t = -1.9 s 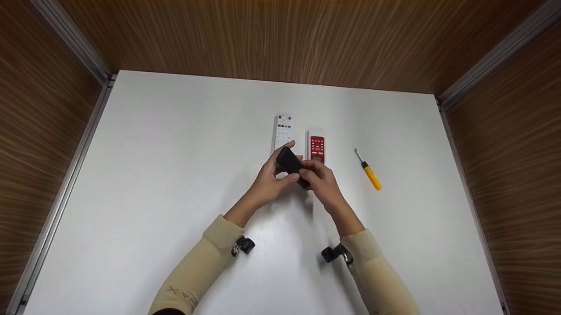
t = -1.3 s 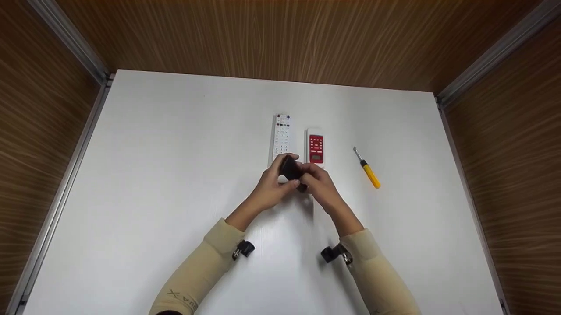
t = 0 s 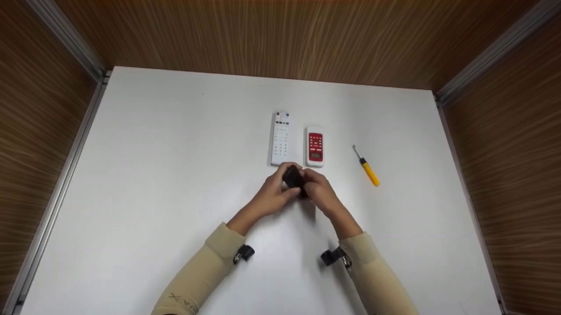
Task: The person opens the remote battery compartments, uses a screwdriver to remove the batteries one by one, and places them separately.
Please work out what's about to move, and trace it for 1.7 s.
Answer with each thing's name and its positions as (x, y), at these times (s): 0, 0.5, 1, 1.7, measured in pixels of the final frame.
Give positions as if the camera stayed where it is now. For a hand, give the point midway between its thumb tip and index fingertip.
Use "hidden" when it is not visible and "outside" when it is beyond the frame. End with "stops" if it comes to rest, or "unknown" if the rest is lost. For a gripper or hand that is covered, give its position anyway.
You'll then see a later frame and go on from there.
right hand: (304, 181) (303, 178) (305, 186) (312, 193)

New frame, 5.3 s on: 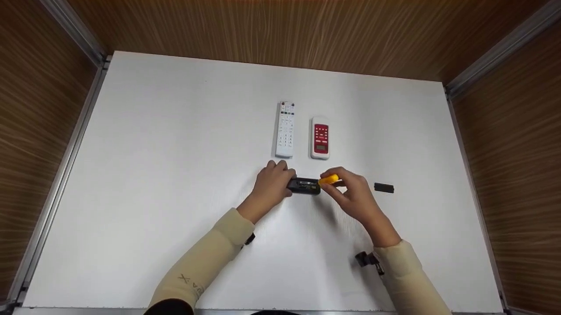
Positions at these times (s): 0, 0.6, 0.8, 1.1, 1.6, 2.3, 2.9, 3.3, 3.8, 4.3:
yellow-handled screwdriver: (324, 181) (320, 189) (320, 199) (327, 187) (316, 178) (312, 204) (332, 190) (329, 180) (335, 204) (324, 189)
right hand: (326, 179) (321, 187) (317, 194) (326, 185) (315, 179) (313, 197) (330, 187) (326, 182) (331, 198) (319, 185)

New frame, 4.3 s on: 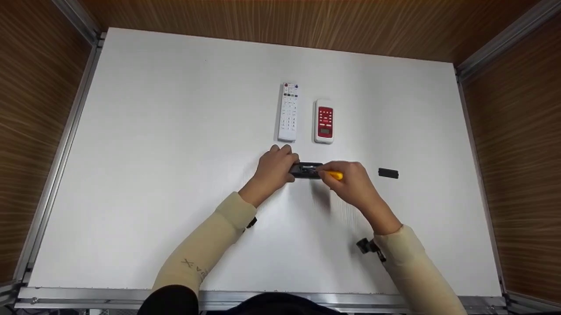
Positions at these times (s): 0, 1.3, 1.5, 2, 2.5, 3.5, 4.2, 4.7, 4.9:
yellow-handled screwdriver: (328, 173) (330, 184) (331, 178) (337, 184) (340, 182) (335, 177) (330, 170) (324, 168) (325, 178)
small black battery: (309, 167) (309, 167) (309, 167) (309, 167) (311, 164) (304, 143) stops
right hand: (323, 170) (325, 178) (327, 174) (332, 178) (335, 178) (333, 173) (326, 168) (323, 166) (324, 174)

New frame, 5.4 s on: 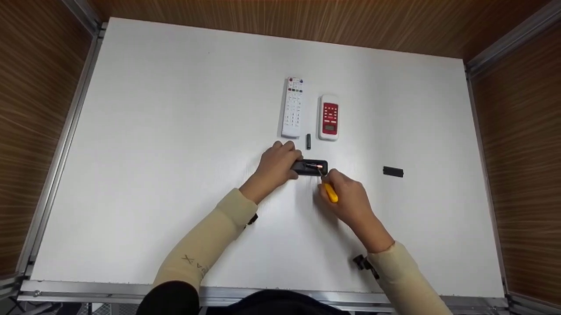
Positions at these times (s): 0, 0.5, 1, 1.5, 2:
yellow-handled screwdriver: (327, 186) (329, 186) (331, 185) (336, 185) (347, 184)
small black battery: (315, 165) (315, 164) (310, 148) stops
right hand: (328, 183) (327, 183) (329, 180) (335, 181) (346, 181)

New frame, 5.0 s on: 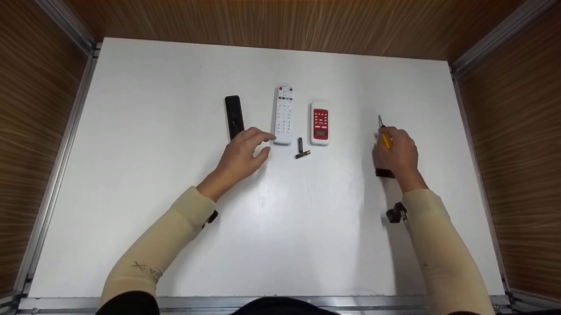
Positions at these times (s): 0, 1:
left hand: (276, 141) (293, 114)

